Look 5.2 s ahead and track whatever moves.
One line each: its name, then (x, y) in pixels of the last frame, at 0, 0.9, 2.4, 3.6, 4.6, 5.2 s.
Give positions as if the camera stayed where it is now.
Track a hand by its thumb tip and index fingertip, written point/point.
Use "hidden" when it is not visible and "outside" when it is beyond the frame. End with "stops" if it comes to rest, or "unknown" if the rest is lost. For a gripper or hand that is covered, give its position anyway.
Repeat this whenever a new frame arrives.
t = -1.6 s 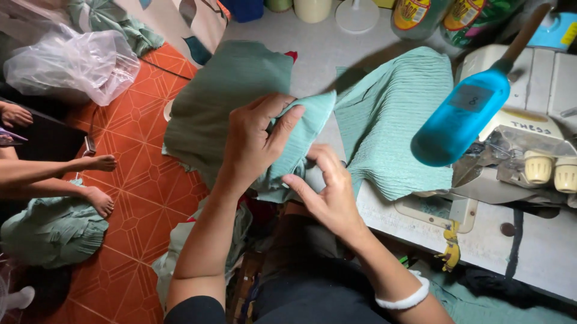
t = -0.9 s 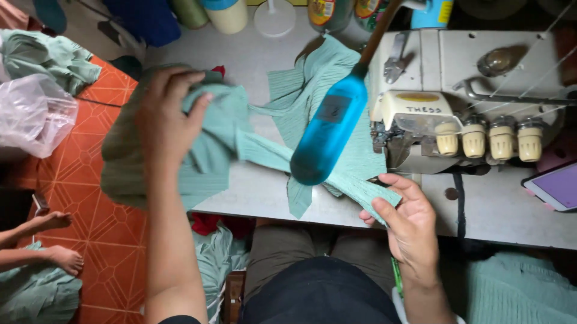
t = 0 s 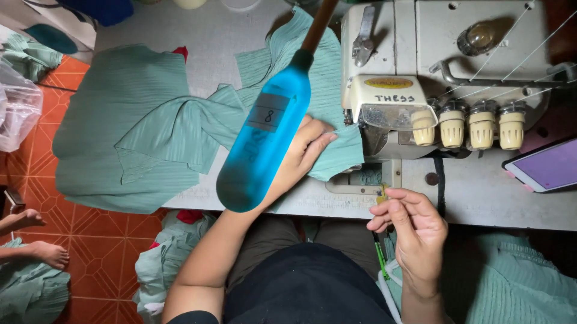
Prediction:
mint green ribbed fabric piece with narrow ends: (194, 131) (194, 117) (177, 125) (248, 32) stops
mint green ribbed fabric panel: (293, 86) (295, 66) (295, 73) (302, 67) stops
mint green ribbed fabric panel: (113, 131) (113, 131) (113, 131) (114, 127) (220, 235) (324, 176)
left hand: (335, 135)/(324, 143) (328, 119)/(312, 123) (315, 107)/(327, 97) (167, 168)/(170, 168) (159, 228)/(152, 227) (330, 114)/(336, 109)
right hand: (394, 203)/(386, 194) (392, 173)/(358, 157) (369, 178)/(362, 157) (283, 242)/(274, 234) (266, 251)/(258, 246) (317, 222)/(322, 199)

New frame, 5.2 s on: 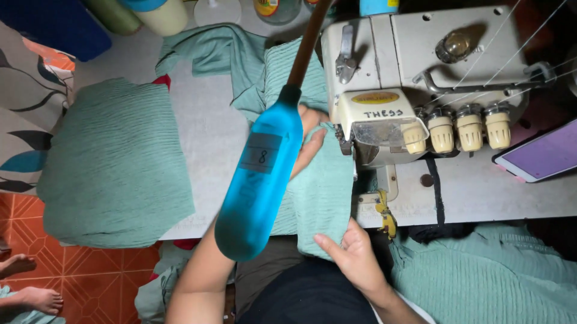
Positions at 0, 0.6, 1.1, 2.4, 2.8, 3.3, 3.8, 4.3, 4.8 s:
mint green ribbed fabric panel: (320, 193) (294, 195) (294, 195) (294, 195) (294, 195) (294, 195) (294, 195) (327, 195) (325, 188)
mint green ribbed fabric piece with narrow ends: (487, 274) (508, 313) outside (95, 170) (166, 202) (189, 192) (195, 176) (189, 174) (194, 156)
left hand: (319, 134)/(325, 128) (240, 214)/(233, 205) (352, 278)/(355, 272) (9, 186)/(20, 178) (252, 251)/(242, 221) (345, 225)/(335, 230) (347, 215)/(343, 214) (331, 159)/(328, 160) (317, 141)/(301, 153)
right hand: (318, 239)/(320, 215) outside outside (347, 196)/(359, 199) (380, 207)/(375, 233) (371, 245)/(359, 247) (392, 223)/(373, 237) (335, 207)/(342, 198) (336, 220)/(333, 205)

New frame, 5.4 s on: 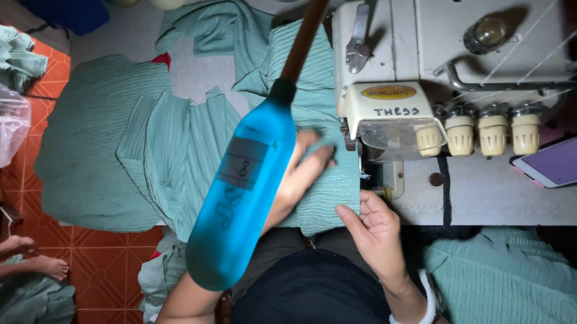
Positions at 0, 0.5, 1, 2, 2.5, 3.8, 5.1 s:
mint green ribbed fabric panel: (325, 184) (326, 182) (319, 160) (298, 155) (305, 108) (310, 115) (310, 115)
mint green ribbed fabric piece with narrow ends: (185, 153) (184, 166) (182, 170) (172, 153) (177, 142) (228, 156) (210, 150)
left hand: (334, 146)/(313, 153) (321, 172)/(311, 181) (335, 176)/(345, 165) (315, 100)/(311, 81) (288, 35)/(288, 18) (147, 167)/(152, 145) (308, 244)/(311, 238)
right hand: (340, 210)/(339, 193) (340, 215)/(341, 196) (342, 218)/(342, 200) (340, 222)/(350, 200) (358, 192)/(354, 185) (208, 270)/(211, 222) (330, 221)/(327, 252)

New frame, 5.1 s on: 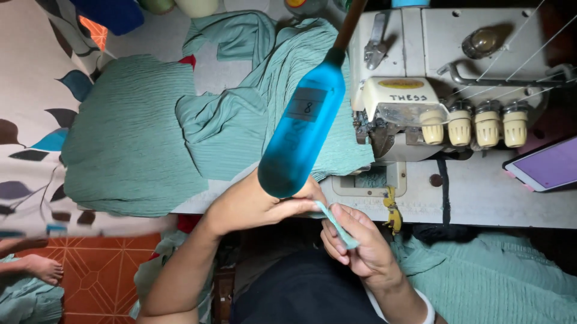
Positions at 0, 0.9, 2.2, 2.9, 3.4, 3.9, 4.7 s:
mint green ribbed fabric panel: (325, 112) (325, 112) (312, 73) (309, 65) (310, 84) (305, 75) (305, 75)
mint green ribbed fabric piece with narrow ends: (230, 135) (227, 128) (228, 130) (225, 127) (213, 129) (253, 50) (237, 45)
mint green ribbed fabric panel: (126, 140) (126, 140) (126, 140) (126, 140) (126, 140) (126, 140) (160, 150)
left hand: (321, 211)/(322, 209) (312, 136)/(313, 139) (305, 131)/(310, 132) (307, 124)/(321, 115) (280, 115)/(264, 93) (233, 70)/(239, 47) (213, 210)/(208, 216)
right hand: (336, 206)/(333, 234) (391, 172)/(382, 163) (383, 170)/(365, 157) (398, 173)/(363, 149) (385, 193)/(386, 214) (331, 248)/(319, 236) (217, 158)/(190, 170)

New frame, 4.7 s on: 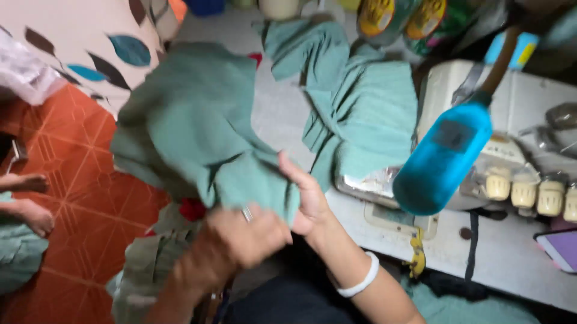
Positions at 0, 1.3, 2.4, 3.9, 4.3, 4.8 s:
mint green ribbed fabric panel: (216, 135) (348, 214) (384, 203) stops
mint green ribbed fabric piece with narrow ends: (554, 311) (554, 311) outside (277, 136) (328, 124) (293, 122)
left hand: (264, 206)/(258, 211) (392, 196)/(409, 168) (359, 250)/(366, 248) (358, 209)/(371, 177) (384, 214)/(380, 210) (383, 241)/(387, 238)
right hand: (278, 157)/(245, 162) (338, 261)/(340, 230) outside (422, 243)/(405, 234) (430, 241)/(428, 238) (383, 249)/(386, 252)

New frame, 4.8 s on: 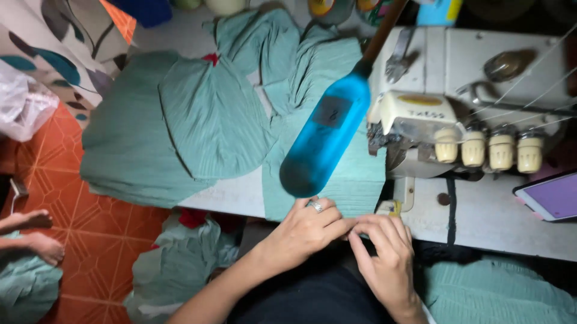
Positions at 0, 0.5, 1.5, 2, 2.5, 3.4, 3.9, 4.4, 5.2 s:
mint green ribbed fabric panel: (338, 180) (346, 198) (344, 183) (348, 177) (347, 185) (338, 177) (333, 141) (328, 125) (313, 121)
mint green ribbed fabric piece with narrow ends: (216, 121) (222, 117) (221, 112) (221, 113) (218, 121) (218, 112) (214, 114) (212, 111) (200, 108)
left hand: (347, 221)/(351, 218) (366, 155)/(360, 158) (362, 139)/(348, 146) (360, 191)/(350, 173) (354, 164)/(354, 163) (362, 168)/(373, 155) (334, 111)/(359, 105) (349, 62)/(347, 50) (186, 149)/(189, 145)
right hand: (354, 229)/(356, 231) (361, 214)/(368, 197) (351, 207)/(350, 185) (351, 213)/(351, 192) (351, 216)/(350, 197) (352, 230)/(375, 198) (356, 220)/(361, 204) (368, 193)/(374, 178) (256, 241)/(247, 222)

